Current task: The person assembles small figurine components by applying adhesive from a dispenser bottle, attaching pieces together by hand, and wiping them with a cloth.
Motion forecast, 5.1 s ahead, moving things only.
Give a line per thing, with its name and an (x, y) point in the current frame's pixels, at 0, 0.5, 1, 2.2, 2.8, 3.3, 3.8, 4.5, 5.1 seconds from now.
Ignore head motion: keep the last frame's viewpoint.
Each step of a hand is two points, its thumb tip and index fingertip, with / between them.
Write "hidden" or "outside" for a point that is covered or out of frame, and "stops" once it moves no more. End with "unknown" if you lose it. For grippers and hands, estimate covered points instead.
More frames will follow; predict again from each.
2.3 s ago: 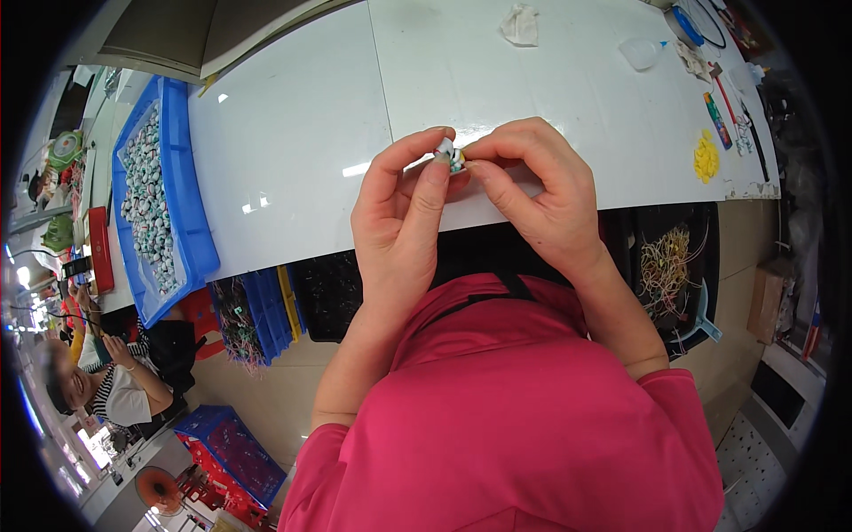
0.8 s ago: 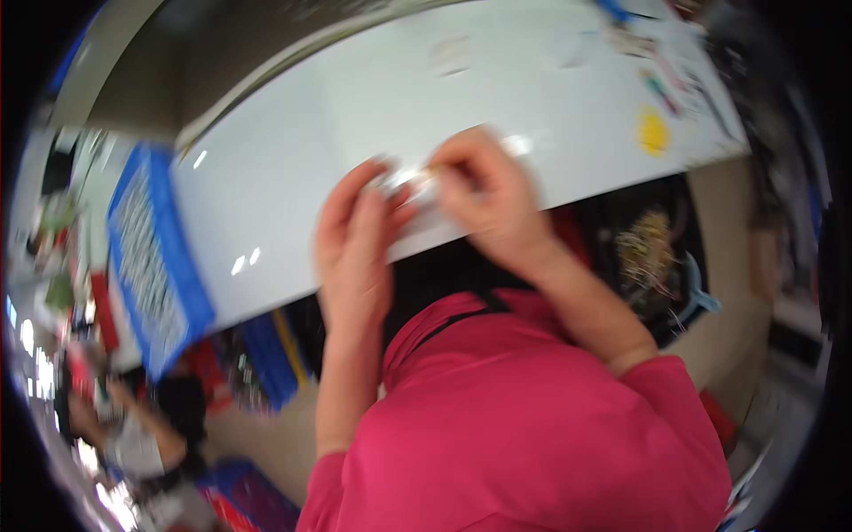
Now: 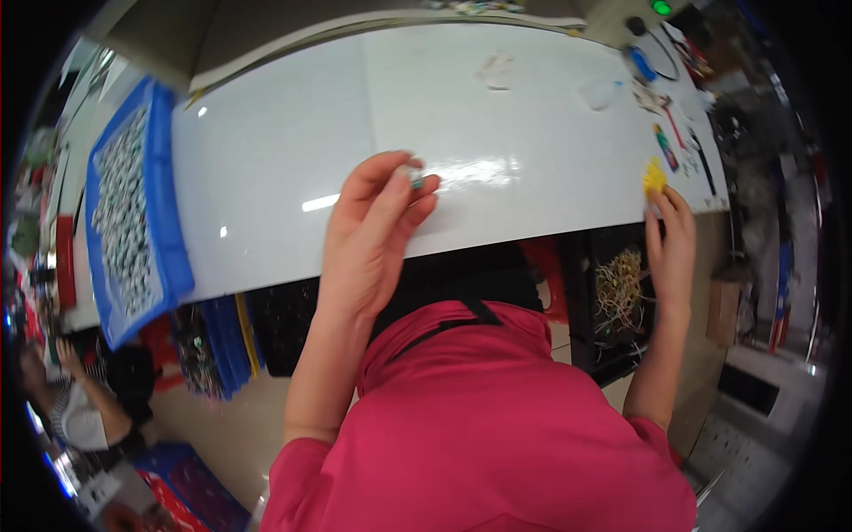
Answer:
small white and teal figurine: (415, 178) (423, 193) (441, 187) (433, 177) (422, 184) (420, 186) (411, 190) (438, 181) (440, 179)
glue bottle with blue needle tip: (598, 93) (598, 93) (598, 93) (598, 93) (598, 93) (584, 102) (578, 123) stops
colorful lighter: (666, 146) (666, 146) (666, 146) (666, 146) (666, 146) (666, 146) (666, 146) (664, 140) (652, 130)
left hand: (395, 179)/(402, 156) (398, 189)/(418, 166) (422, 188)/(432, 158) (436, 195)/(427, 154) (416, 192)/(414, 164) (413, 195)/(410, 166) (410, 200)/(403, 165) (439, 188)/(429, 151) (438, 192)/(438, 157)
right hand: (655, 209)/(658, 190) (444, 208)/(447, 174) (450, 199)/(447, 174) (455, 189)/(450, 171) (618, 106)/(647, 92) (583, 91)/(603, 79) (568, 121)/(598, 79) (675, 137)/(678, 118) (656, 105)/(648, 105)

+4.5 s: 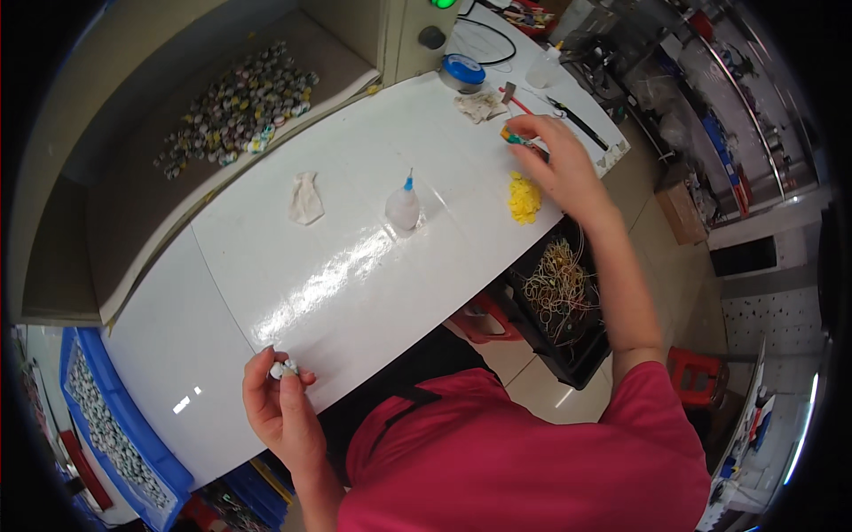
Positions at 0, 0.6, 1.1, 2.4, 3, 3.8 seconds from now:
colorful lighter: (522, 142) (485, 155) (468, 150) (449, 155) (445, 156) (437, 161)
right hand: (516, 154)/(511, 129) (449, 166)/(452, 159) (415, 152)/(434, 156) (400, 157)/(422, 158) (403, 152)/(431, 153) (405, 152)/(432, 155)

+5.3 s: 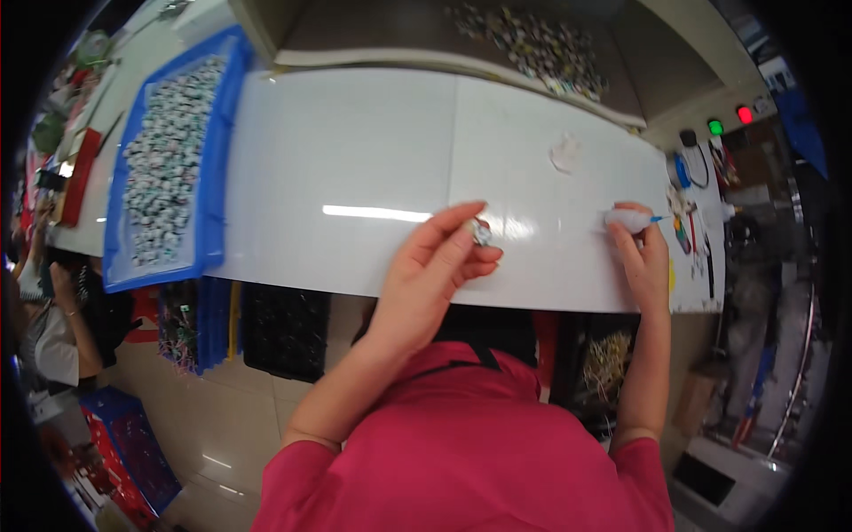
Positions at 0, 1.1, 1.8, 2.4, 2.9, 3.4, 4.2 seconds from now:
small white and teal figurine: (479, 231) (473, 238) (478, 238) (480, 239) (505, 238) (505, 244) (512, 245)
glue bottle with blue needle tip: (627, 221) hidden (572, 267) (649, 202) stops
small white cloth: (564, 154) (564, 154) (564, 154) (564, 154) (570, 161) (529, 243) (564, 189)
left hand: (465, 234)/(477, 207) (461, 242)/(469, 219) (465, 242)/(474, 220) (469, 241)/(478, 220) (498, 244)/(500, 219) (498, 250)/(501, 226) (504, 255)/(507, 226)

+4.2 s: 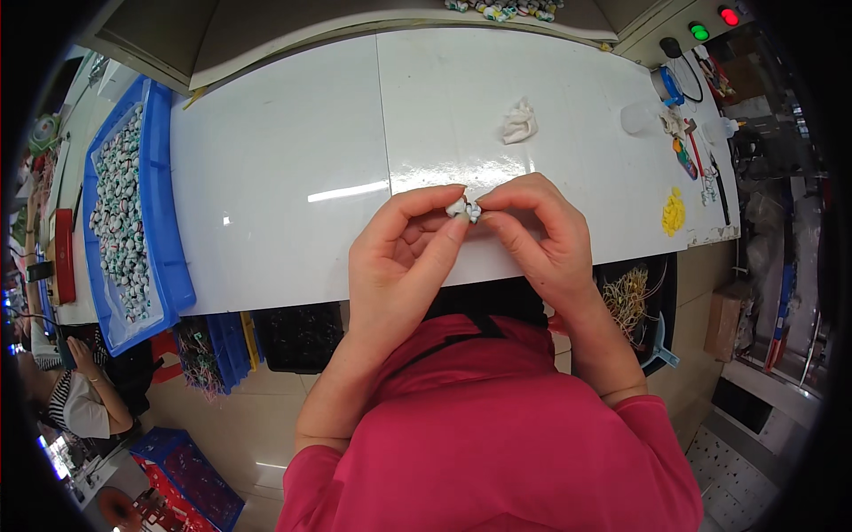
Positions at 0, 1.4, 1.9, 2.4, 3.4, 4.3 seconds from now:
small white and teal figurine: (465, 209) (465, 214) (449, 217) (442, 219) (410, 223) (442, 233)
small white cloth: (518, 122) (518, 122) (524, 129) (494, 200) (470, 287) (485, 158)
left hand: (455, 225)/(453, 187) (468, 232)/(464, 196) (459, 232)/(438, 186) (451, 233)/(422, 175) (423, 234)/(377, 182) (451, 256)/(417, 208)
right hand: (488, 221)/(489, 205) (492, 223)/(506, 196) (524, 139)/(527, 115) (486, 211)/(490, 200) (490, 289)/(485, 282) (467, 238)/(470, 230)

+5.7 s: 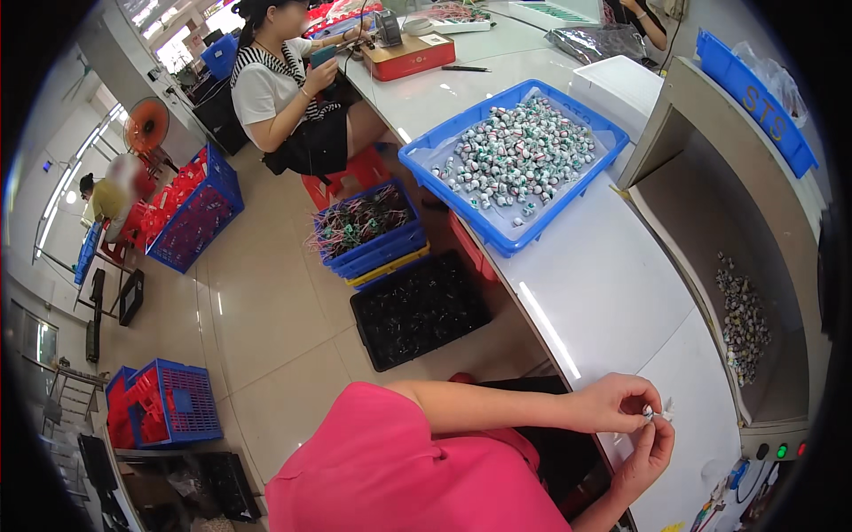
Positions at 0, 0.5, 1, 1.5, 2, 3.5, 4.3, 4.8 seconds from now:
small white and teal figurine: (648, 412) (643, 398) (642, 412) (639, 406) (637, 414) (636, 420) (654, 401) (646, 377)
left hand: (642, 423)/(650, 412) (637, 406)/(653, 391) (633, 417)/(648, 402) (631, 412)/(646, 400) (630, 420)/(643, 409) (631, 423)/(644, 412) (652, 400)/(667, 386) (641, 372)/(654, 360)

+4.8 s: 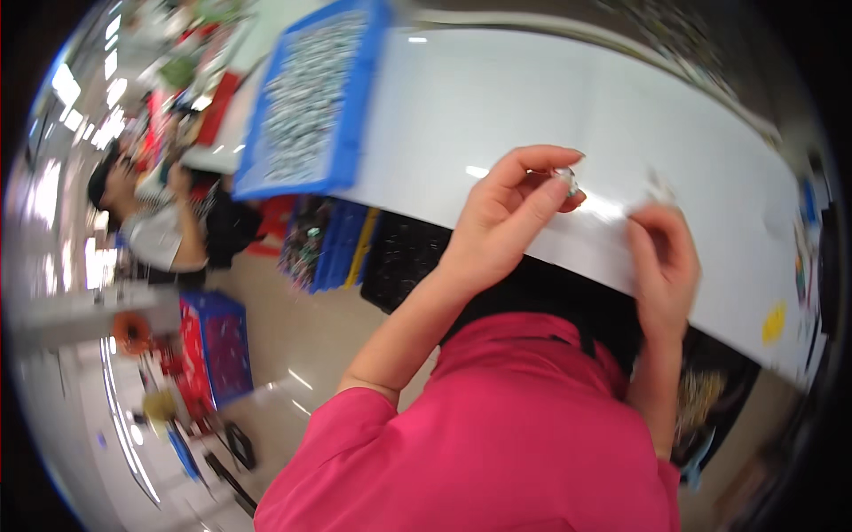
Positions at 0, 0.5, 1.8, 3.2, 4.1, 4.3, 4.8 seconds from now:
small white and teal figurine: hidden hidden hidden (639, 230) (638, 226) (627, 218) (585, 178)
small yellow piece: hidden hidden hidden (646, 228) (649, 229) (655, 224) (715, 270)
left hand: (548, 182)/(558, 151) (348, 280)/(362, 246) outside (632, 227)/(639, 210) (631, 238)/(632, 207) (616, 212)/(623, 189) (569, 172)/(592, 155)
right hand: (630, 226)/(632, 222) (625, 230)/(628, 219) (683, 231)/(692, 205) (644, 247)/(658, 233) (653, 239)/(662, 231) (656, 236)/(663, 227) (720, 281)/(722, 272)

